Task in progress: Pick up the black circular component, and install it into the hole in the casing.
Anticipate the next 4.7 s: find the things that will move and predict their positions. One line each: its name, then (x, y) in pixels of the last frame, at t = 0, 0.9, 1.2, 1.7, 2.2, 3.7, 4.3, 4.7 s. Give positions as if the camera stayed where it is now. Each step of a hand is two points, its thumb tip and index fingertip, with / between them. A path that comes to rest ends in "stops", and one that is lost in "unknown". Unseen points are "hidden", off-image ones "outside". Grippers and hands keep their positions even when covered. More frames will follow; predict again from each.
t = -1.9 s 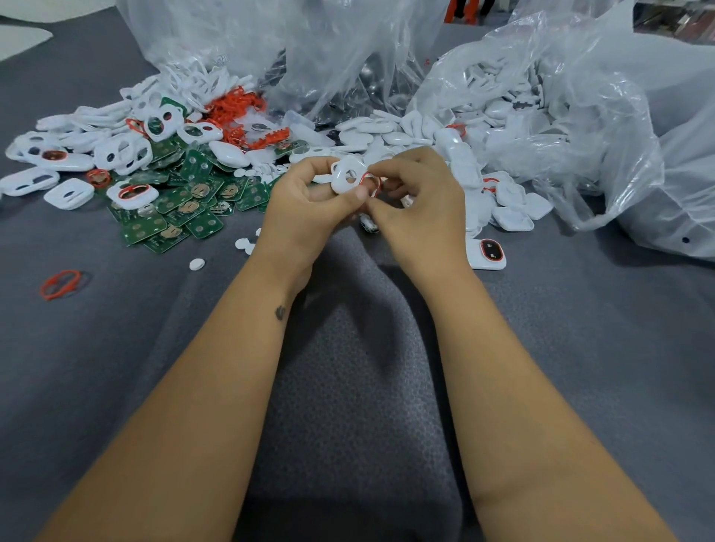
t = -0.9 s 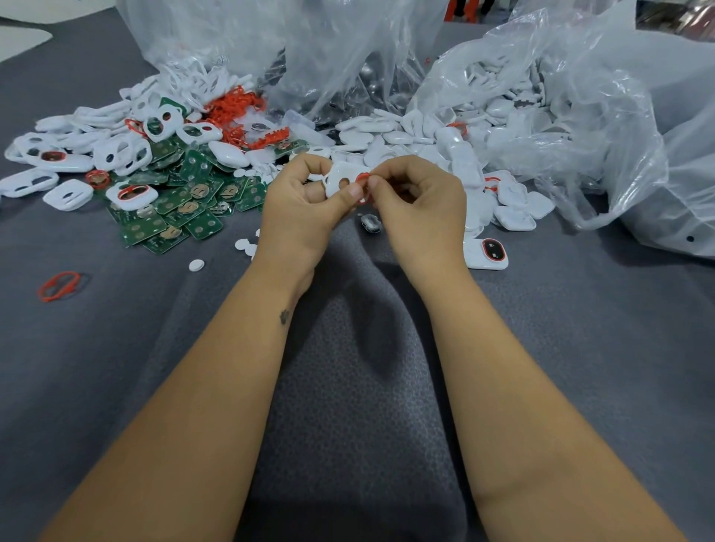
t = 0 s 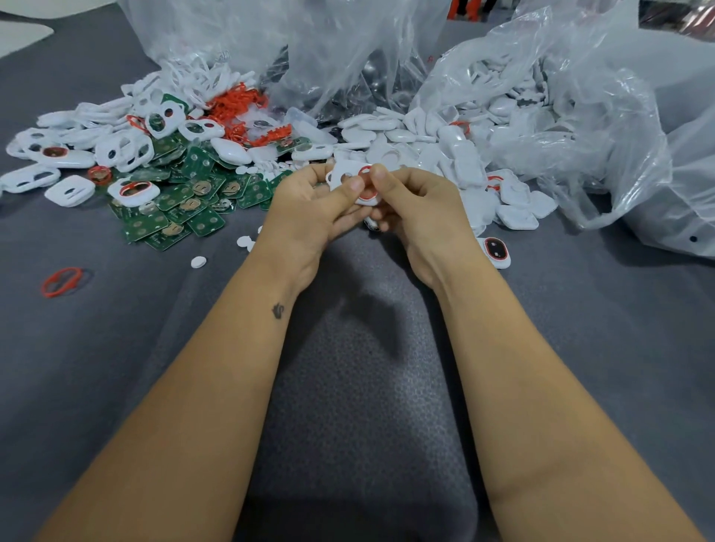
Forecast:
red oval ring: (366, 183) (368, 183) (367, 176) (368, 173) (366, 175) (349, 167) (362, 174) (367, 176)
black oval component: (370, 224) (370, 224) (370, 224) (370, 224) (370, 224) (441, 163) (406, 162) (390, 177)
left hand: (359, 181)/(357, 170) (359, 189)/(351, 178) (354, 174)/(356, 167) (357, 183)/(362, 165) (352, 173)/(357, 166) (338, 177)/(337, 171) (342, 181)/(353, 162) (350, 173)/(362, 177)
right hand: (372, 172)/(368, 190) (370, 186)/(366, 197) (389, 175)/(368, 180) (369, 187)/(364, 179) (374, 179)/(366, 176) (414, 178)/(405, 147) (402, 167)/(403, 162) (392, 179)/(397, 169)

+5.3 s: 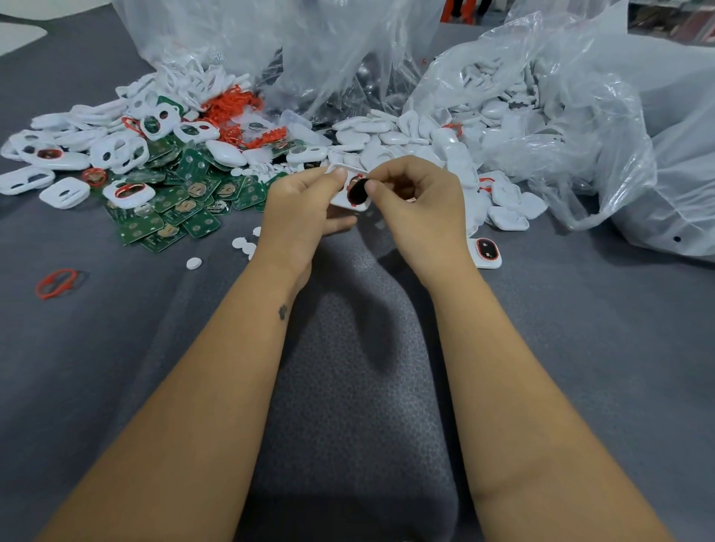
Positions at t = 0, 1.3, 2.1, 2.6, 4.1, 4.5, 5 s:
white plastic casing: (350, 188) (352, 181) (311, 155) (294, 150) (353, 185) (343, 178) (348, 185)
black oval component: (359, 191) (362, 187) (321, 165) (303, 160) (359, 198) (356, 196) (352, 195)
small white round button: hidden hidden hidden hidden (364, 201) (350, 198) (380, 170)
left hand: (343, 172)/(361, 177) (353, 198)/(356, 179) (315, 167)/(321, 157) (293, 164)/(302, 152) (351, 193)/(361, 187) (340, 193)/(353, 180) (346, 192)/(357, 179)
right hand: (371, 189)/(367, 185) (368, 188)/(361, 187) (376, 190)/(363, 176) (350, 221)/(351, 221) (377, 183)/(369, 175) (356, 203)/(346, 191) (383, 177)/(378, 160)

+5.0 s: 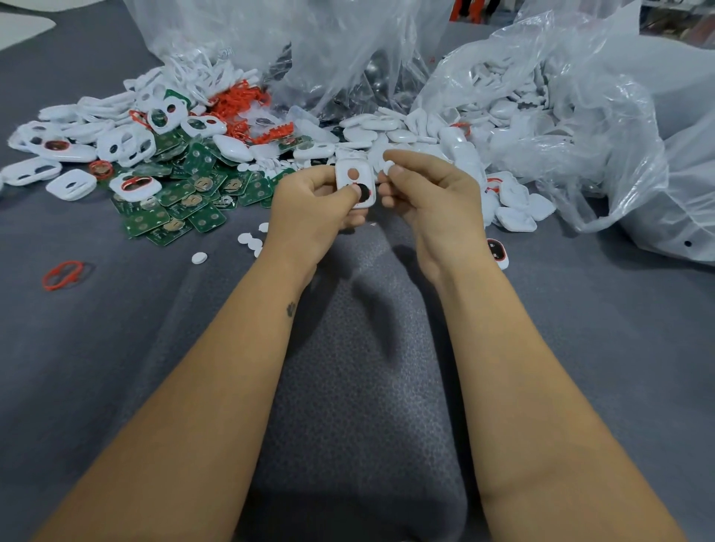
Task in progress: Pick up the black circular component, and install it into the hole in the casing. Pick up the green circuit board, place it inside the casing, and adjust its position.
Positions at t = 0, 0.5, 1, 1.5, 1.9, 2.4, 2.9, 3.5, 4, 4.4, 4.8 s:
white plastic casing: (355, 182) (367, 190) (367, 190) (366, 191) (371, 190) (370, 187) (356, 191) (326, 177) (269, 155) (276, 153) (284, 154)
black oval component: (360, 192) (372, 201) (375, 202) (376, 205) (377, 208) (378, 209) (358, 196) (331, 183) (278, 158) (284, 158) (293, 160)
small white round button: (388, 168) (373, 177) (371, 181) (370, 185) (373, 183) (369, 178) hidden hidden (261, 151) (268, 147) (277, 147)
left hand: (353, 190)/(364, 177) (370, 198)/(381, 186) (370, 199)/(381, 185) (370, 202)/(385, 186) (372, 200)/(388, 183) (374, 193)/(381, 181) (354, 171)/(364, 175) (311, 161)/(326, 164) (252, 157)/(269, 148) (262, 158)/(277, 149) (272, 159)/(287, 153)
right hand: (391, 174)/(386, 158) (379, 178)/(376, 168) (376, 179)/(375, 169) (375, 184)/(372, 176) (374, 184)/(391, 174) (372, 184)/(382, 163) (455, 164)/(440, 157) (436, 210)/(421, 190) (314, 232)/(308, 194) (321, 219)/(322, 226) (316, 226)/(327, 213)

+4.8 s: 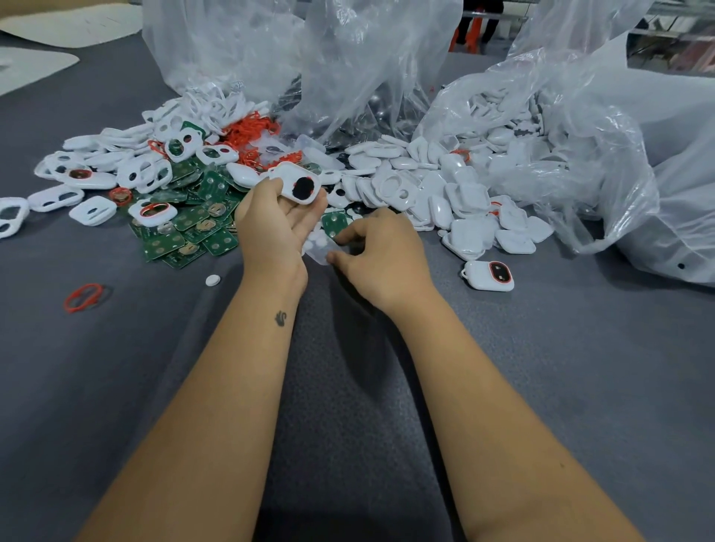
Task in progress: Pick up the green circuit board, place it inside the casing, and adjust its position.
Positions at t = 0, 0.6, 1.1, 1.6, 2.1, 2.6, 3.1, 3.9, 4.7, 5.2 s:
white plastic casing: (295, 182) (334, 185) (338, 187) (362, 203) (372, 209) (387, 212) (388, 212) (371, 213) (332, 200) (262, 190)
black oval component: (303, 188) (341, 190) (345, 191) (367, 208) (376, 214) (393, 219) (394, 221) (377, 216) (338, 201) (273, 191)
translucent silicone pad: (321, 250) (371, 229) (413, 210) (408, 204) (396, 193) (390, 205) (389, 208) (373, 213) (335, 200) (265, 190)
left hand: (284, 187)/(297, 182) (321, 189)/(336, 179) (334, 197)/(346, 184) (355, 207)/(368, 194) (361, 210)/(376, 196) (368, 212)/(387, 201) (372, 206)/(393, 201) (363, 209)/(375, 204) (332, 201)/(339, 195) (274, 199)/(276, 185)
right hand: (324, 249)/(335, 236) (343, 247)/(342, 252) (410, 199)/(407, 179) (404, 203)/(408, 196) (406, 194)/(409, 192) (400, 194)/(402, 197) (401, 197)/(401, 201) (391, 210)/(385, 211) (398, 204)/(384, 203) (333, 238)/(338, 222)

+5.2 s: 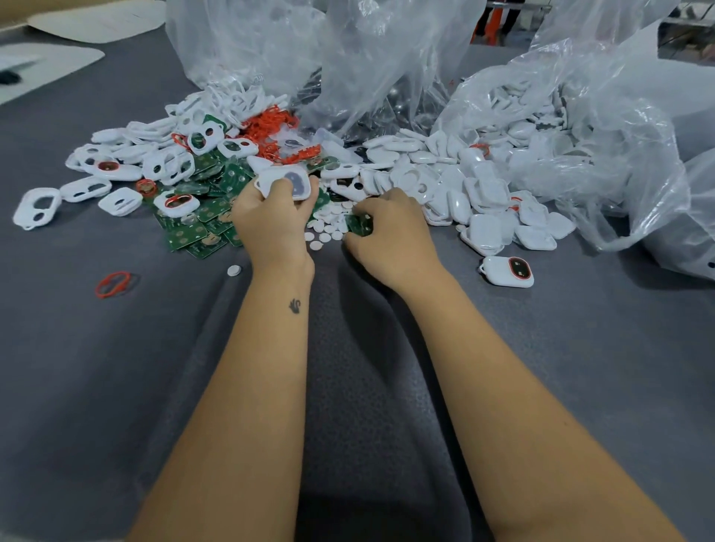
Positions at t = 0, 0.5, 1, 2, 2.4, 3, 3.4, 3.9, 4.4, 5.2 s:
white plastic casing: (284, 182) (344, 191) (346, 197) (289, 188) (265, 185) (358, 198) (384, 205) (385, 214) (392, 217) (386, 212)
black oval component: (294, 183) (354, 194) (355, 200) (298, 189) (274, 185) (367, 201) (391, 208) hidden hidden hidden
translucent silicone pad: (287, 182) (348, 192) (349, 198) (292, 188) (268, 183) (361, 200) (386, 205) hidden hidden hidden
green circuit board: (360, 224) (403, 195) (389, 241) (347, 232) (329, 228) hidden hidden hidden hidden hidden
green circuit board: hidden hidden hidden (285, 206) (315, 178) (408, 189) (412, 194) (396, 212) stops
left hand: (295, 192)/(298, 178) (350, 198)/(358, 187) (349, 204)/(360, 193) unknown
right hand: (352, 232)/(357, 216) (418, 188)/(409, 190) (377, 225)/(400, 244) (281, 209)/(281, 193) (324, 166)/(324, 187) (409, 205)/(404, 191) (422, 201)/(420, 184) (416, 203)/(408, 194) (412, 204)/(409, 197) (425, 198)/(419, 197)

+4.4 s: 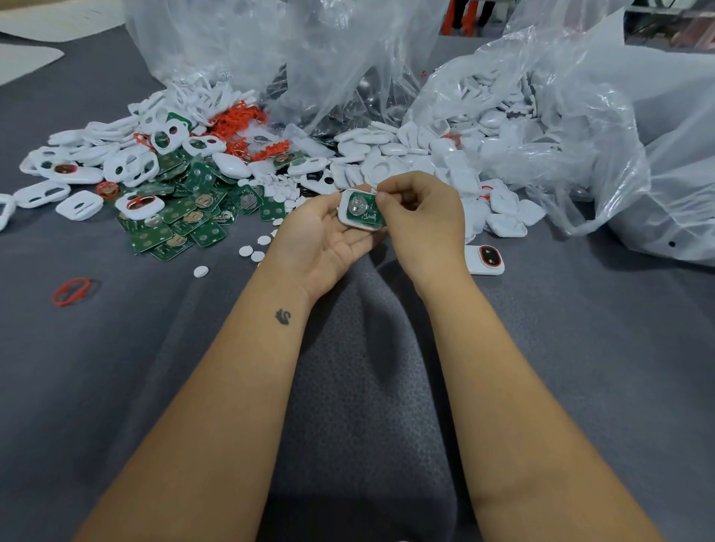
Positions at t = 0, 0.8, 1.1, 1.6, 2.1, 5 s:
white plastic casing: (361, 210) (355, 205) (354, 206) (354, 205) (349, 211) (325, 192)
left hand: (347, 198)/(376, 192) (359, 208)/(368, 191) (357, 207)/(367, 193) (345, 194)/(366, 189) (326, 191)/(365, 187) (324, 186)/(333, 182)
right hand: (380, 196)/(376, 189) (392, 190)/(386, 189) (376, 202)/(378, 198) (397, 195)/(387, 185) (352, 207)/(329, 185) (379, 200)/(374, 183)

